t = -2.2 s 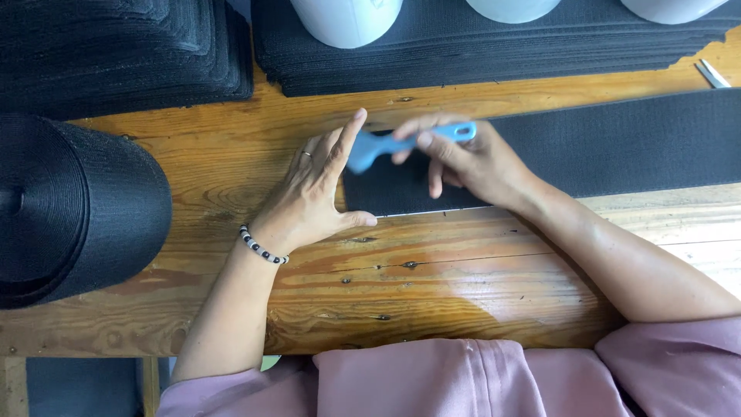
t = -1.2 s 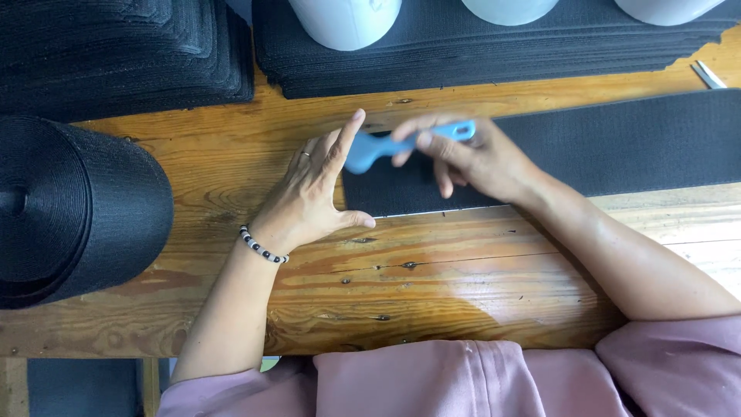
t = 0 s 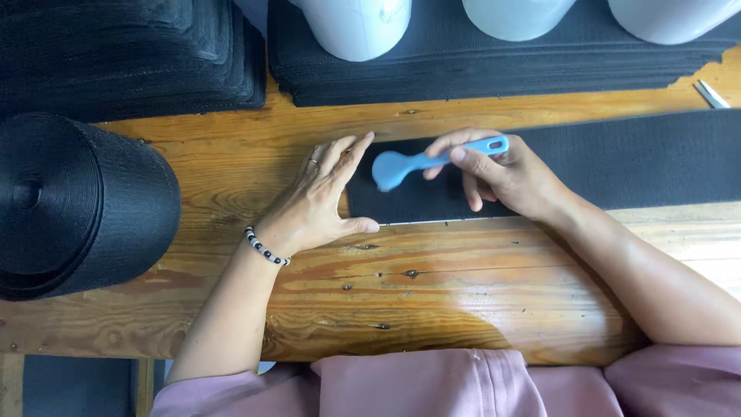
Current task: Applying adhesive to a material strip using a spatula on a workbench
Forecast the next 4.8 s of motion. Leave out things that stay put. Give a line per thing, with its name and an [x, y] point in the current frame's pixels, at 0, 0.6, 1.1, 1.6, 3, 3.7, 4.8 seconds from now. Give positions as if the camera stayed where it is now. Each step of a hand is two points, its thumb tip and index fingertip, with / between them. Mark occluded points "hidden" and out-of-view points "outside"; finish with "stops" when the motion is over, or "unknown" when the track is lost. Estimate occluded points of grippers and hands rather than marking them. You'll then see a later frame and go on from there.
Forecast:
light blue plastic spatula brush: [438, 158] [448, 154] [447, 165] [440, 168] [441, 155] [447, 139] [452, 159]
long black fabric strip: [553, 168] [554, 179] [554, 179] [552, 178] [537, 159] [537, 162] [544, 163]
left hand: [382, 230]/[369, 133] [382, 232]/[375, 139] [380, 233]/[376, 151] [379, 232]/[376, 149] [366, 221]/[361, 136] [366, 225]/[361, 135] [396, 219]/[384, 131]
right hand: [452, 153]/[430, 153] [464, 145]/[439, 150] [463, 152]/[441, 165] [451, 158]/[432, 165] [455, 146]/[434, 151] [463, 130]/[441, 132] [464, 148]/[442, 156]

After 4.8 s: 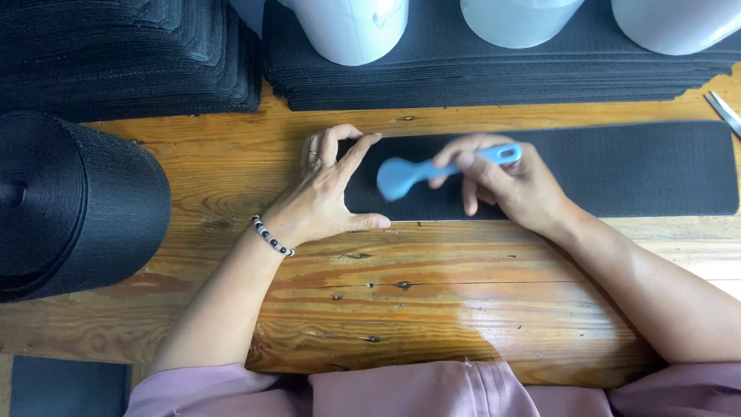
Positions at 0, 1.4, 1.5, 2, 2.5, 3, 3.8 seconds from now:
light blue plastic spatula brush: [446, 167] [439, 202] [432, 203] [449, 159] [437, 169] [423, 194] [443, 175]
long black fabric strip: [542, 174] [532, 194] [530, 195] [531, 194] [531, 189] [528, 189] [525, 191]
left hand: [388, 227]/[379, 137] [376, 238]/[374, 148] stops
right hand: [458, 157]/[436, 164] [451, 187]/[426, 200] [445, 193]/[420, 200] [469, 147]/[443, 148] [450, 156]/[423, 168] [438, 182]/[415, 191] [461, 157]/[437, 166]

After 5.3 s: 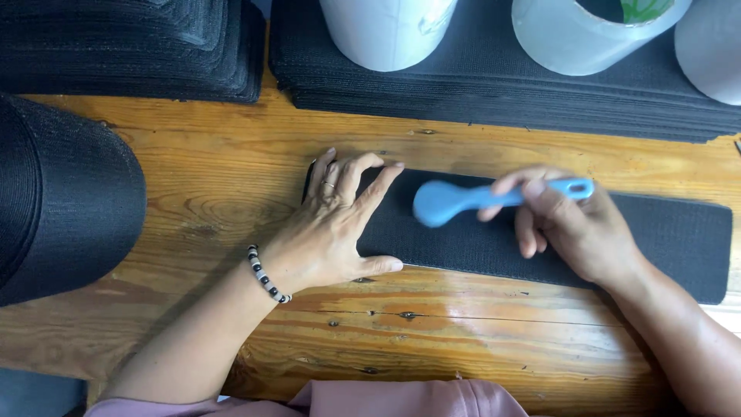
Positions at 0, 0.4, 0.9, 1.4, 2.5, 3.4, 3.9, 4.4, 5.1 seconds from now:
light blue plastic spatula brush: [499, 196] [497, 195] [473, 232] [480, 215] [507, 176] [489, 206] [476, 232] [483, 230] [504, 226]
left hand: [396, 268]/[397, 165] [398, 267]/[403, 165] [403, 263]/[402, 166] [402, 265]/[402, 167] [404, 268]/[403, 167] [398, 265]/[403, 166] [399, 266]/[401, 168] [398, 268]/[400, 169] [383, 261]/[391, 160]
right hand: [529, 186]/[495, 194] [525, 185]/[492, 194] [496, 215]/[465, 230] [505, 207]/[473, 217] [538, 162]/[507, 175] [517, 197]/[483, 210] [498, 218]/[467, 232] [502, 220]/[474, 235] [523, 207]/[498, 227]

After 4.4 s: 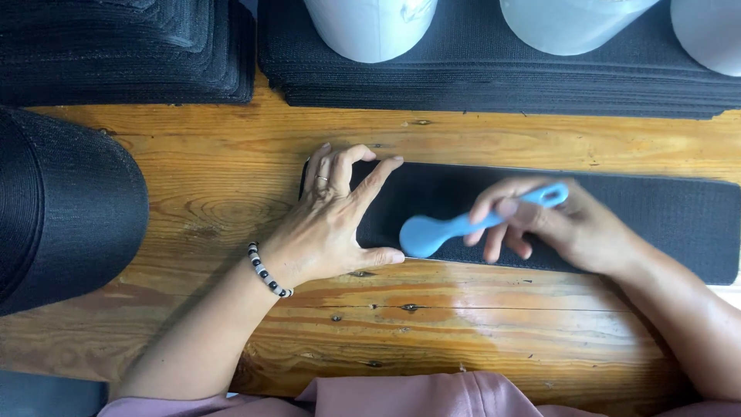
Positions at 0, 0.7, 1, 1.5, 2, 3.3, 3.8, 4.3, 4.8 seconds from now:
light blue plastic spatula brush: [482, 219] [503, 214] [522, 159] [508, 176] [509, 189] [528, 153] [500, 216] [507, 207] [512, 185]
long black fabric strip: [521, 218] [508, 213] [508, 211] [505, 211] [502, 214] stops
left hand: [399, 261]/[396, 161] [384, 255]/[386, 153] [384, 254]/[385, 154] [384, 253]/[388, 148] [397, 256]/[392, 154] [392, 257]/[390, 152] [384, 257]/[388, 154] [393, 259]/[392, 155] [394, 256]/[393, 156]
right hand: [500, 207]/[473, 224] [521, 193]/[497, 215] [551, 139]/[520, 157] [534, 157]/[503, 176] [535, 170]/[503, 191] [559, 138]/[529, 148] [520, 195]/[497, 217] [527, 188]/[500, 211] [537, 164]/[509, 184]

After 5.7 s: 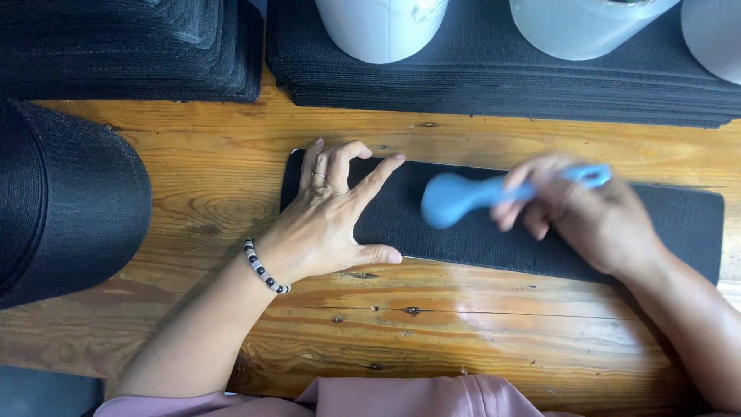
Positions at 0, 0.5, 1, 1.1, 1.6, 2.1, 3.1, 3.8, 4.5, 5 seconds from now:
light blue plastic spatula brush: [511, 190] [497, 216] [522, 232] [527, 222] [545, 174] [559, 160] [549, 164] [524, 247] [556, 174] [575, 158]
long black fabric strip: [502, 220] [502, 220] [500, 222] [501, 223] [496, 223] [497, 224] [497, 220] [494, 224] [491, 223] [486, 219]
left hand: [395, 262]/[399, 158] [394, 260]/[398, 158] [395, 259]/[398, 158] [394, 259]/[399, 158] [390, 261]/[396, 161] [390, 262]/[394, 161] [393, 258]/[394, 160] [430, 268]/[431, 172] [420, 269]/[425, 168] [416, 267]/[418, 164]
right hand: [539, 175]/[504, 198] [518, 199]/[490, 221] [541, 215]/[515, 235] [553, 206]/[518, 225] [581, 167]/[548, 171] [589, 163]/[562, 158] [586, 156]/[554, 157] [541, 230]/[517, 245] [591, 164]/[555, 169] [613, 146]/[579, 150]

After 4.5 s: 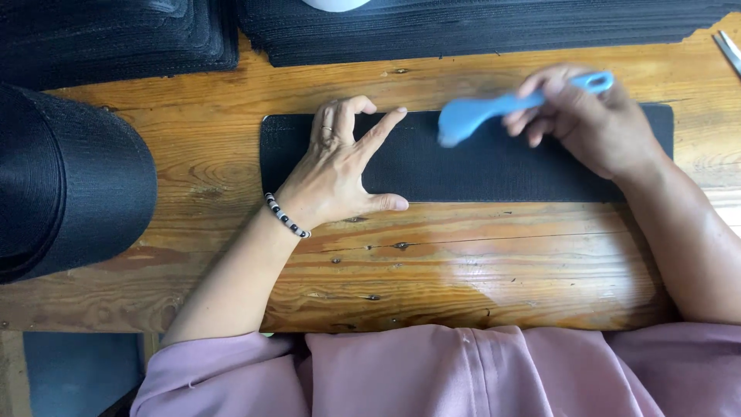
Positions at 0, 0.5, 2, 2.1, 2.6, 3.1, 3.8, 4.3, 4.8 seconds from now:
light blue plastic spatula brush: [521, 101] [538, 83] [544, 78] [536, 106] [530, 116] [493, 116] [515, 119] [513, 99] [527, 95]
long black fabric strip: [467, 156] [461, 153] [446, 148] [446, 148] [444, 146] [442, 147] [440, 144] [425, 145] [420, 147]
left hand: [407, 208]/[400, 111] [403, 206]/[394, 107] [381, 205]/[377, 102] [380, 203]/[377, 102] [380, 201]/[375, 102] [380, 201]/[376, 101] [379, 202]/[374, 101] [406, 202]/[393, 105] [398, 201]/[385, 103]
right hand: [550, 86]/[521, 97] [571, 66]/[542, 75] [576, 63]/[545, 72] [563, 85]/[545, 112] [555, 96]/[528, 119] [517, 107]/[488, 120] [537, 101]/[511, 123] [543, 83]/[515, 101] [558, 78]/[531, 97]

